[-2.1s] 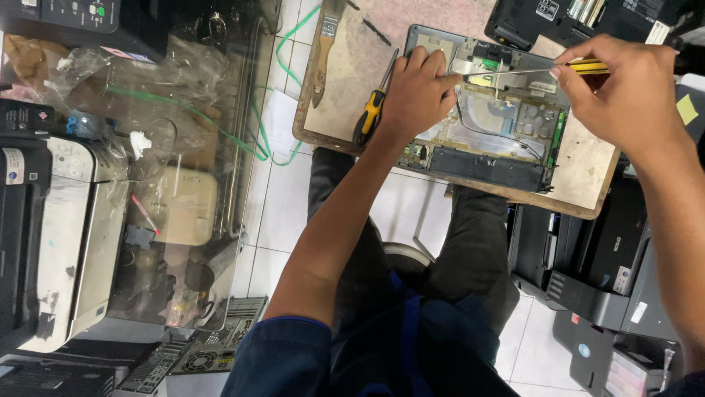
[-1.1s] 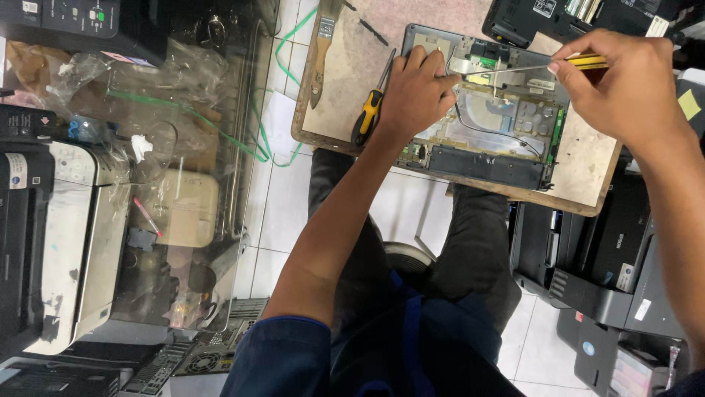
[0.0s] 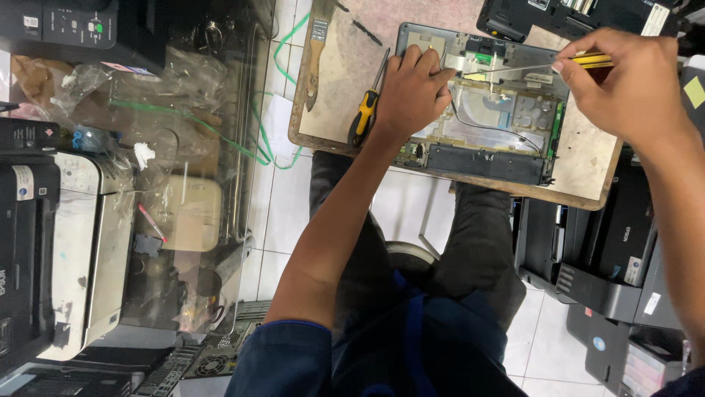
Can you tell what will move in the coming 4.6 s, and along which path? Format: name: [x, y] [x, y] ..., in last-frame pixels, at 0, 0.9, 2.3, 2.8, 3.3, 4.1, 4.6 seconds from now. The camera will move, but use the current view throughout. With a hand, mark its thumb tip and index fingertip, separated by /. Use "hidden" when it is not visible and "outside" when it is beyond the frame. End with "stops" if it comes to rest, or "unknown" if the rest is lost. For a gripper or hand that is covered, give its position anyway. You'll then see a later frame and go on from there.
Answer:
long screwdriver with yellow, black-striped handle: [545, 66] [544, 69] [579, 123] [581, 140] [565, 135] [555, 131] [547, 130]
left hand: [438, 84]/[452, 70] [450, 83]/[447, 69] [460, 75]/[474, 62] [461, 88]/[474, 76] [472, 84]/[482, 72] [487, 75]/[491, 69] [499, 74]/[504, 65]
right hand: [562, 65]/[566, 63] [563, 65]/[567, 67] [616, 130]/[614, 131] [615, 148]/[610, 149] [598, 149]/[592, 148] [576, 139]/[575, 143] [569, 141]/[565, 142]

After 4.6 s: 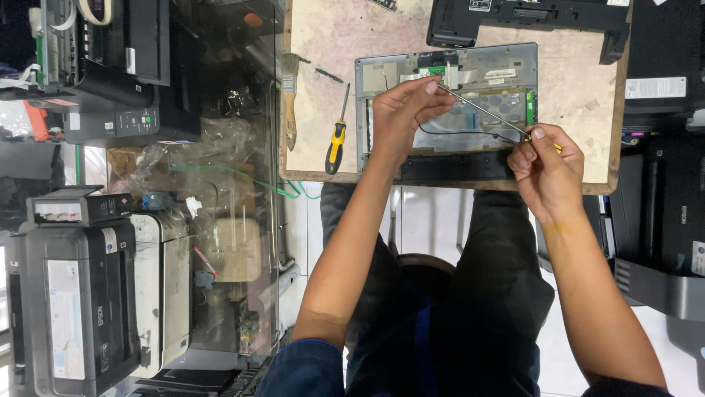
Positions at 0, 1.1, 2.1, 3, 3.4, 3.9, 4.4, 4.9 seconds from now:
long screwdriver with yellow, black-striped handle: [509, 125] [495, 135] [465, 48] [467, 46] [468, 49] stops
left hand: [432, 88]/[440, 77] [414, 93]/[427, 90] [401, 105]/[406, 86] [408, 106]/[408, 86] [405, 105]/[407, 86] [407, 105]/[408, 87] [407, 105]/[409, 87] [410, 95]/[402, 85]
right hand: [534, 131]/[530, 133] [519, 144]/[524, 137] [472, 34]/[484, 37] [472, 31]/[483, 34] [473, 35]/[484, 36] [472, 33]/[482, 36] [470, 33]/[479, 32] [466, 38]/[481, 43]

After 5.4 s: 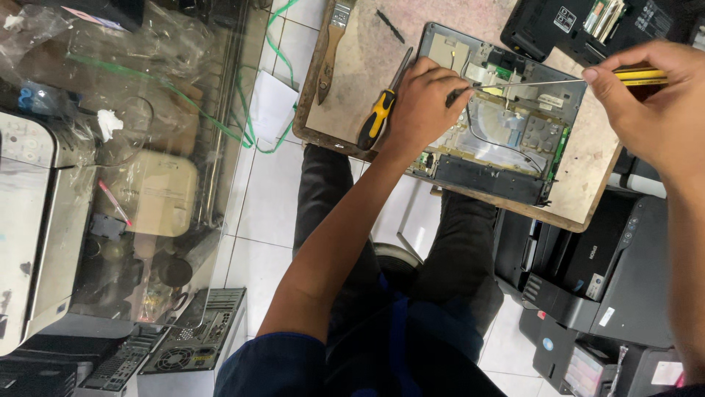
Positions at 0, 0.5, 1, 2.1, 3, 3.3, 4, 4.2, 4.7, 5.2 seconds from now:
long screwdriver with yellow, black-striped handle: [578, 81] [566, 91] [568, 103] [569, 140] [552, 128] [553, 127] [570, 126] [572, 124] [588, 101] [572, 84]
left hand: [474, 93]/[468, 83] [470, 99]/[466, 90] [464, 97]/[463, 96] [476, 104]/[476, 103] [474, 113]/[478, 111] [474, 114]/[479, 110] [475, 119]/[474, 114] [474, 120]/[473, 116] [467, 101]/[478, 78] [461, 98]/[465, 82]
right hand: [585, 67]/[599, 78] [576, 82]/[586, 86] [584, 93]/[624, 82] [606, 139]/[585, 137] [587, 124]/[571, 125] [588, 124]/[572, 124] [603, 120]/[580, 126] [607, 115]/[582, 119] [625, 87]/[604, 97] [591, 68]/[584, 78]

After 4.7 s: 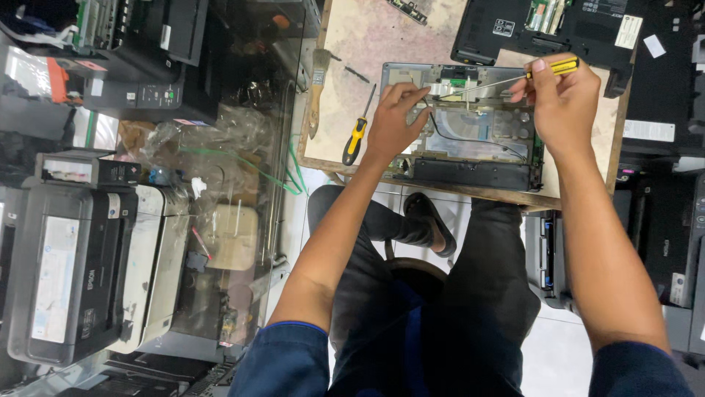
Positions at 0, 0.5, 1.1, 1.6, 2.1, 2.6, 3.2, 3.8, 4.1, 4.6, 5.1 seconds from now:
long screwdriver with yellow, black-striped handle: [514, 78] [489, 68] [478, 66] [476, 63] [474, 61] [478, 63] [479, 62] [482, 60] [478, 60] [473, 62] [465, 63]
right hand: [537, 58]/[531, 71] [497, 52]/[498, 62] [483, 50]/[486, 59] [480, 47]/[481, 57] [478, 46]/[480, 55] [484, 44]/[487, 54] [483, 43]/[488, 55] [487, 41]/[491, 52] [483, 42]/[484, 53] [475, 48]/[475, 59] [467, 53]/[477, 38]

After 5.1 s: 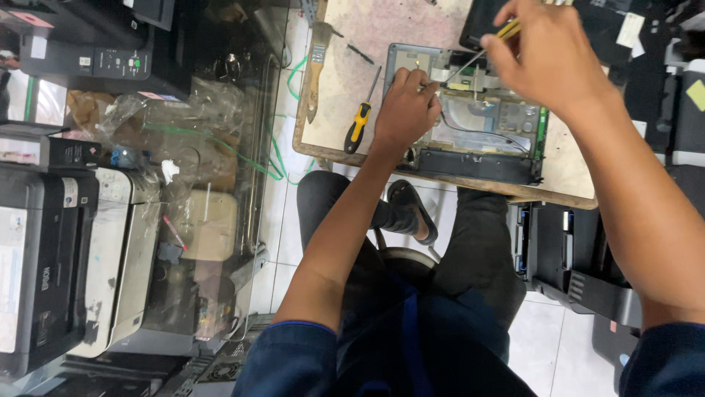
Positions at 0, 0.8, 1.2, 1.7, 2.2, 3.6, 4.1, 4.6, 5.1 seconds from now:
long screwdriver with yellow, black-striped handle: [485, 51] [470, 41] [481, 40] [479, 48] [467, 59] [465, 51] [462, 52] [478, 31] [459, 38]
left hand: [432, 95]/[437, 82] [434, 94]/[439, 81] [433, 93]/[438, 80] [430, 94]/[436, 81] [428, 98]/[434, 82] [427, 96]/[432, 80] [447, 84]/[440, 54] [468, 50]/[459, 60] [446, 58]/[442, 69]
right hand: [489, 39]/[500, 24] [472, 19]/[480, 26] [491, 20]/[493, 20] [486, 7]/[512, 10] [486, 53]/[479, 51] [467, 42]/[471, 27] [460, 14]/[490, 18] [474, 29]/[497, 31] [462, 26]/[471, 29]

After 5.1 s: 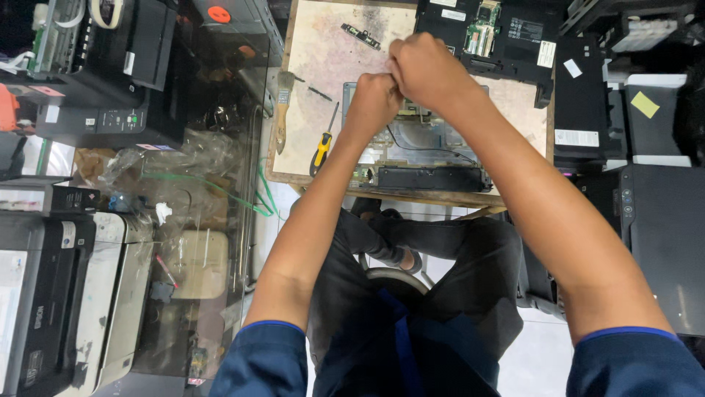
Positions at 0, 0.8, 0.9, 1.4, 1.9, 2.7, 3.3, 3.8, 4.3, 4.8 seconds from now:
long screwdriver with yellow, black-striped handle: [394, 73] [386, 71] [385, 71] [393, 61] [416, 73] [405, 70] [412, 76] [600, 76] [590, 160] [580, 166]
left hand: [391, 91]/[390, 100] [391, 80]/[374, 99] [384, 82]/[385, 94] [393, 87]/[389, 98] [406, 85]/[404, 100] [388, 90]/[394, 98] [408, 94]/[410, 73] [488, 158]/[495, 149] [510, 160]/[516, 144] [499, 148]/[502, 146]
right hand: [394, 63]/[403, 65] [394, 85]/[405, 105] [394, 73]/[411, 49] [384, 56]/[393, 58] [416, 73]/[426, 73] [401, 78]/[407, 64] [408, 73]/[413, 84] [608, 70]/[605, 78] [618, 158]/[613, 161] [606, 166]/[598, 167]

